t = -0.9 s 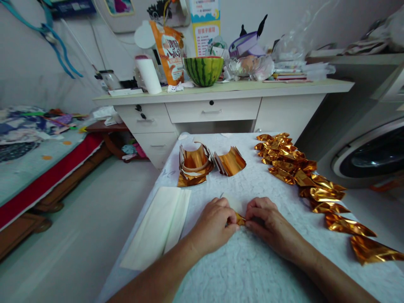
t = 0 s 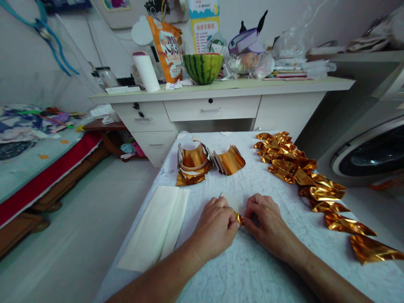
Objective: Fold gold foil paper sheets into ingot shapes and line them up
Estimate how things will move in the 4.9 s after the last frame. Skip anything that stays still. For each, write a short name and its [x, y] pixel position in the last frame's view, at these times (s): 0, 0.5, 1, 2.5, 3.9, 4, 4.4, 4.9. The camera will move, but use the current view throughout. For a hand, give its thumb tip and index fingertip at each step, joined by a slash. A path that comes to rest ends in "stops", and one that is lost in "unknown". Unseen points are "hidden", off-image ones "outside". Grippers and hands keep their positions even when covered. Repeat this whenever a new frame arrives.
gold foil paper sheet with white back: [239, 219] [239, 218] [240, 220] [238, 217] [234, 215] [234, 215] [234, 207] [237, 205]
left hand: [236, 223]/[233, 229] [235, 220]/[234, 227] [232, 222]/[235, 223] [231, 224]/[233, 222] [228, 213]/[226, 184] [226, 211]/[226, 187] [229, 204]/[228, 187] [232, 203]/[226, 190]
right hand: [244, 217]/[247, 223] [245, 216]/[246, 221] [245, 217]/[246, 221] [240, 218]/[246, 215] [246, 216]/[246, 207] [246, 217]/[245, 206] [253, 205]/[255, 186] [251, 205]/[250, 194]

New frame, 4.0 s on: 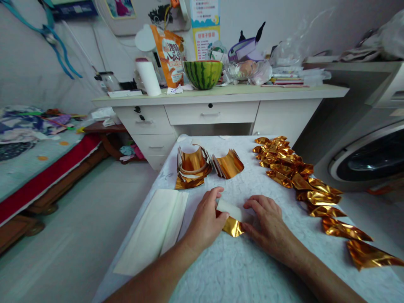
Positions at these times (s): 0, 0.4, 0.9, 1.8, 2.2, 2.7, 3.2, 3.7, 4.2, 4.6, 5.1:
gold foil paper sheet with white back: [232, 219] [233, 211] [236, 209] [244, 213] [243, 220] [239, 218] [238, 218] stops
left hand: [224, 215]/[224, 191] [227, 208]/[227, 191] [230, 207]/[224, 194] [245, 230]/[241, 232] [238, 234]/[239, 237] [236, 232]/[234, 234] [231, 228]/[233, 231] [228, 225]/[231, 230] [229, 225]/[231, 229] [228, 225]/[230, 228] [222, 227]/[230, 229]
right hand: [244, 221]/[243, 210] [251, 209]/[253, 190] [248, 209]/[248, 198] [251, 206]/[252, 203] [250, 213]/[246, 219] [244, 233]/[242, 230] [242, 226]/[242, 230] [240, 223]/[242, 229] stops

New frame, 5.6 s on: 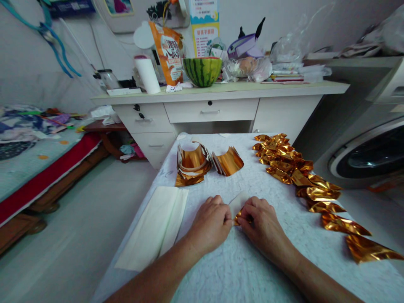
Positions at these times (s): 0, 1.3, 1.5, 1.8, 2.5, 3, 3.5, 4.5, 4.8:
gold foil paper sheet with white back: [237, 215] [241, 216] [242, 215] [242, 216] [242, 211] [242, 211] [244, 197] [237, 207] [235, 207]
left hand: [229, 220]/[230, 224] [230, 221]/[237, 219] [231, 221]/[237, 218] [230, 222]/[237, 219] [233, 221]/[234, 219] [235, 221]/[234, 200] [233, 208]/[225, 183] [227, 201]/[232, 193] [236, 212]/[235, 191]
right hand: [240, 218]/[241, 222] [242, 219]/[239, 212] [245, 220]/[235, 202] [250, 220]/[233, 197] [251, 203]/[249, 196] [250, 207]/[250, 201] [253, 201]/[254, 199] [242, 214]/[245, 197] [244, 212]/[247, 205]

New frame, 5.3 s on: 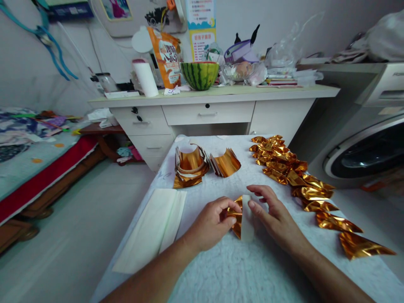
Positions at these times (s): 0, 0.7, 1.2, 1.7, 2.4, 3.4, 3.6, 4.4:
gold foil paper sheet with white back: [241, 218] [243, 227] [239, 229] [237, 234] [237, 233] [238, 218] [232, 212] [231, 209]
left hand: [231, 222]/[241, 215] [238, 209]/[241, 218] [236, 211]/[240, 219] [239, 213]/[238, 222] [237, 212]/[238, 221] [231, 217]/[234, 203] [228, 208]/[229, 197] [223, 213]/[228, 212]
right hand: [250, 201]/[247, 190] [244, 204]/[245, 209] [242, 204]/[244, 218] [241, 208]/[243, 218] [247, 208]/[245, 218] [248, 201]/[247, 205] [250, 210]/[245, 194] [235, 227]/[233, 233]

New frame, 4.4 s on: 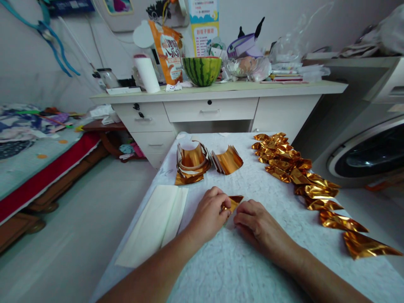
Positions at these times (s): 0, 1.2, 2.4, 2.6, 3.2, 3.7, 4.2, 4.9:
left hand: [225, 210]/[230, 209] [221, 219]/[227, 222] [223, 222]/[226, 221] [224, 222]/[225, 221] [223, 222]/[227, 221] [221, 222]/[227, 222] [225, 214]/[227, 210] [225, 205]/[227, 199]
right hand: [237, 224]/[234, 230] [234, 221]/[232, 225] [234, 219]/[232, 222] [234, 222]/[232, 222] [248, 224]/[235, 212] [244, 206]/[234, 202] [246, 207]/[239, 202] [247, 206]/[249, 210]

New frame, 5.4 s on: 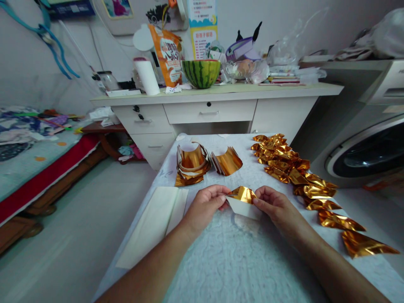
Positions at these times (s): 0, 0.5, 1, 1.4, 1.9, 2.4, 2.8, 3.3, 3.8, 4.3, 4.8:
gold foil paper sheet with white back: [242, 202] [240, 211] [236, 214] [237, 216] [237, 216] [239, 215] stops
left hand: [228, 197]/[232, 193] [223, 200]/[228, 199] [224, 204]/[228, 206] [227, 209]/[234, 211] [228, 214]/[237, 218] [232, 221]/[241, 222] [242, 236]/[238, 227] [237, 226]/[239, 228] [240, 232]/[239, 228] [236, 227]/[238, 230] [235, 226]/[237, 229]
right hand: [251, 197]/[256, 200] [246, 206]/[244, 200] [247, 212]/[240, 207] [249, 218]/[246, 222] [259, 238]/[248, 232] [251, 231]/[245, 234] [249, 225]/[247, 231] [253, 226]/[246, 225] [249, 229]/[246, 231] [251, 226]/[247, 224] [251, 227]/[246, 223]

